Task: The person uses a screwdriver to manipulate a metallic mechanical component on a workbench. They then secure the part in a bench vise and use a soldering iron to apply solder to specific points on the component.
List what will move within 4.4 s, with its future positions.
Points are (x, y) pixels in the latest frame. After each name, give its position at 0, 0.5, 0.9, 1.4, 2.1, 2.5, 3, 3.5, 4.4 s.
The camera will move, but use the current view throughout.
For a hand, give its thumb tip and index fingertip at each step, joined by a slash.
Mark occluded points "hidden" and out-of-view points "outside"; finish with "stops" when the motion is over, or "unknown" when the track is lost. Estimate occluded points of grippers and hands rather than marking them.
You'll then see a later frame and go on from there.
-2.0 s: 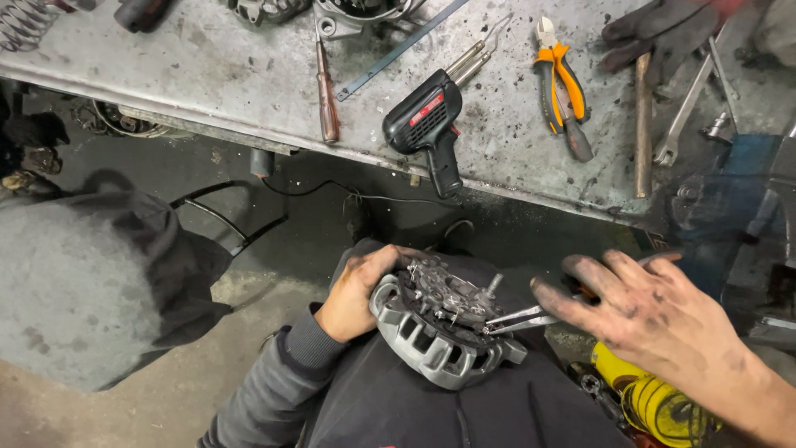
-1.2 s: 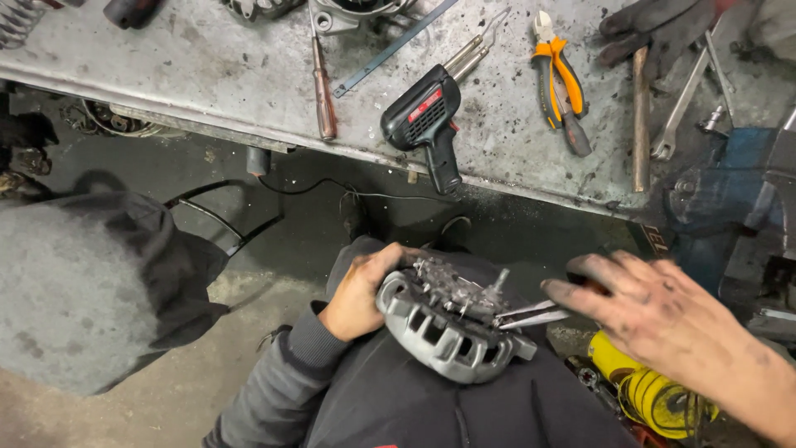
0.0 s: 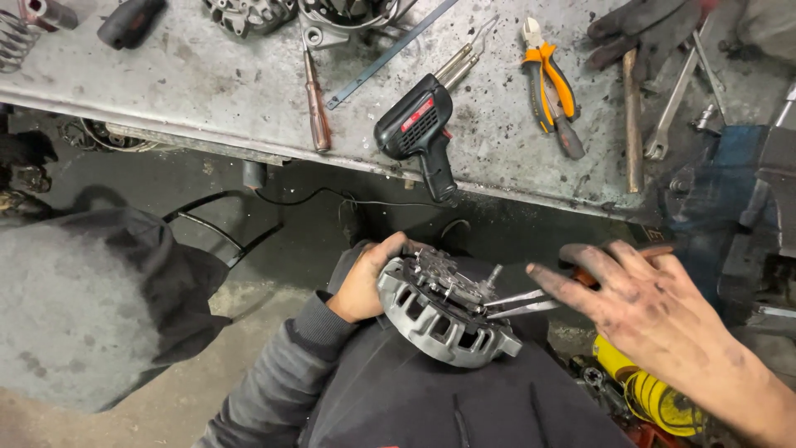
long-nose pliers with orange and black handles: (557, 295) (552, 294) (556, 293) (567, 289) (588, 282) (581, 287) (579, 289) (579, 293) (582, 302)
right hand: (604, 308)/(534, 262) (607, 299)/(523, 265) (614, 288)/(524, 264) (622, 283)/(532, 260) (637, 271)/(545, 237) (629, 278)/(545, 242) (623, 287)/(569, 253) (633, 292)/(562, 260) (624, 308)/(581, 265)

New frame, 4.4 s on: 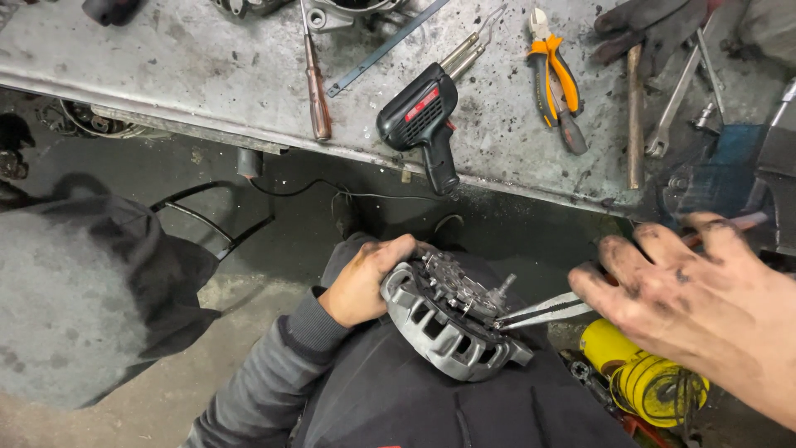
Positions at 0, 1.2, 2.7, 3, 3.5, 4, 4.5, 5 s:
silver alternator housing with rectifier: (451, 316) (446, 309) (447, 319) (446, 323) (443, 335) (451, 321) stops
long-nose pliers with orange and black handles: (585, 301) (565, 291) (563, 307) (562, 313) (556, 338) (566, 309) (554, 304) (544, 309)
left hand: (423, 283)/(427, 259) (430, 267)/(432, 251) (422, 283)/(430, 252) (419, 287)/(426, 258) (420, 285)/(431, 267) (420, 265)/(440, 258) (430, 274)/(441, 255) (429, 277)/(441, 252)
right hand: (627, 308)/(584, 264) (609, 303)/(559, 260) (611, 326)/(563, 286) (611, 327)/(562, 294) (610, 337)/(553, 321) (599, 340)/(568, 282) (529, 340)/(539, 301) (513, 337)/(521, 301)

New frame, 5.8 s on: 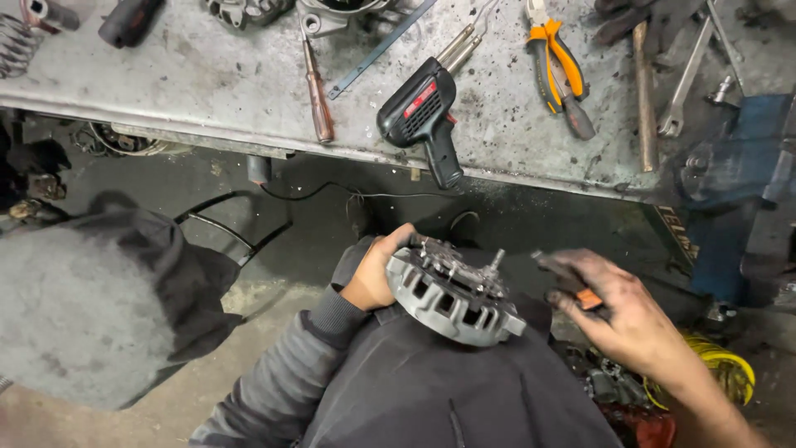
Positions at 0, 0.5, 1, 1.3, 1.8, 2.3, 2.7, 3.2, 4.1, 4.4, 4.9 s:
silver alternator housing with rectifier: (453, 292) (446, 290) (445, 295) (443, 294) (441, 304) (439, 306) (439, 306) (426, 279) (617, 260) (699, 270) (660, 245)
long-nose pliers with orange and black handles: (570, 280) (553, 282) (555, 283) (557, 287) (556, 297) (557, 302) (555, 308) (613, 229) (601, 99) stops
left hand: (429, 267)/(432, 249) (425, 269)/(427, 247) (423, 270)/(424, 247) (419, 269)/(420, 248) (415, 270)/(420, 245) (410, 268)/(419, 246) (413, 273)/(420, 245) (412, 273)/(401, 258) (604, 269)/(582, 220) (630, 297)/(631, 225) (654, 253)/(613, 207)
right hand: (555, 302)/(553, 262) (586, 322)/(547, 258) (601, 317)/(552, 261) (599, 314)/(559, 262) (606, 311)/(552, 274) (597, 310)/(554, 280) (590, 311)/(553, 279) (617, 270)/(622, 228) (756, 327)/(778, 251) (756, 326)/outside outside

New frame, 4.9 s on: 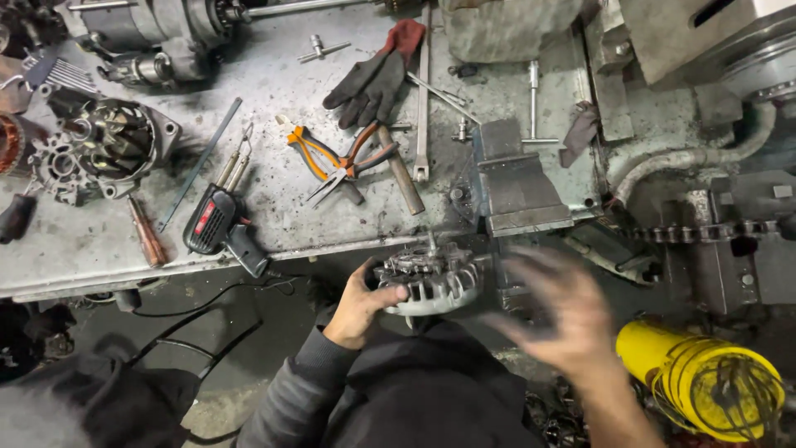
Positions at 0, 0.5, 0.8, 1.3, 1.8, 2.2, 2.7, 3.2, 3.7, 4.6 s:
silver alternator housing with rectifier: (425, 281) (437, 268) (442, 263) (456, 263) (453, 259) stops
steel bench vise handle: hidden hidden (479, 346) (475, 323) (487, 325) (537, 323) (513, 320) (476, 297) (475, 308) (495, 299)
bench vise sliding jaw: (545, 294) (545, 294) (545, 294) (552, 290) (553, 287) (552, 275) (549, 275) (551, 266) stops
left hand: (403, 293)/(387, 256) (416, 272)/(403, 244) (431, 273)/(414, 239) (444, 271)/(433, 253) (447, 261)/(427, 231) (443, 254)/(425, 229) (440, 249)/(425, 230) (442, 248)/(426, 231) (444, 250)/(426, 233) (440, 253)/(425, 237)
right hand: (495, 318)/(515, 264) (487, 355)/(491, 341) (483, 385)/(483, 367) (516, 370)/(505, 350) (551, 352)/(552, 353) (548, 320)/(543, 316) (503, 331)/(499, 332) (527, 336)/(521, 324) (556, 374)/(554, 349) (479, 313)/(480, 304)

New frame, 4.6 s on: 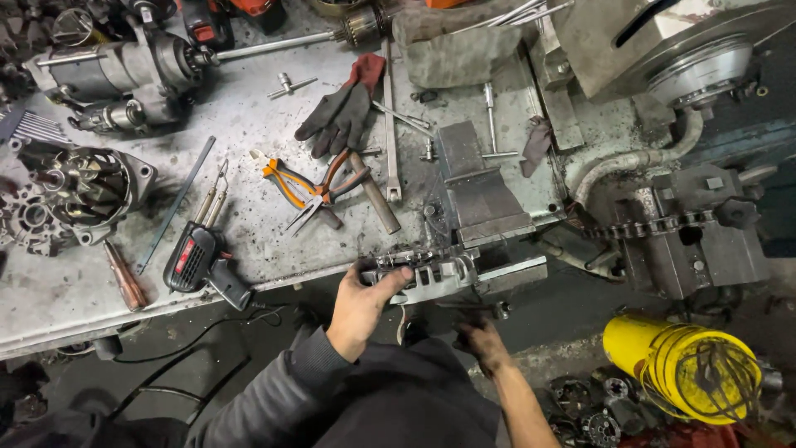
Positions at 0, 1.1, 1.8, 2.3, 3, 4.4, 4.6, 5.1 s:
steel bench vise handle: (473, 309) (450, 313) (505, 325) (501, 322) (542, 298) (557, 303) (572, 289) (586, 286)
bench vise sliding jaw: (511, 274) (509, 278) (507, 269) (502, 266) (499, 265) (525, 263) (532, 262) (524, 252)
left hand: (405, 274)/(391, 260) (397, 277)/(382, 264) (396, 274)/(384, 261) (397, 275)/(383, 259) (395, 275)/(381, 259) (407, 289)/(392, 264) (408, 292)/(393, 267) (374, 266)/(383, 263)
right hand: (459, 324)/(459, 315) (477, 337)/(471, 341) (525, 354)/(519, 344) (524, 345)/(525, 354) (543, 315)/(533, 288) (582, 295)/(599, 303) (618, 274)/(625, 288) (630, 272)/(637, 271)

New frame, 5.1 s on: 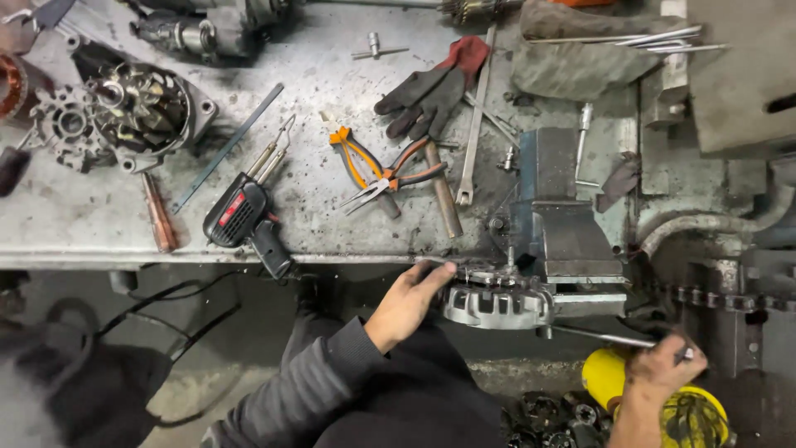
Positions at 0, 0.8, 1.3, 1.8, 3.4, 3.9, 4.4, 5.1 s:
silver alternator housing with rectifier: (495, 299) (356, 309) stops
blue solder wire spool: hidden hidden outside outside outside outside (91, 259) (42, 305)
left hand: (445, 266)/(442, 263) (111, 254)/(109, 253) (45, 151)/(39, 145) outside unknown
right hand: (663, 338)/(669, 339) (297, 361)/(313, 335) (0, 345)/(51, 307) outside/(22, 252) outside outside (82, 256)/(74, 247) (2, 335)/outside

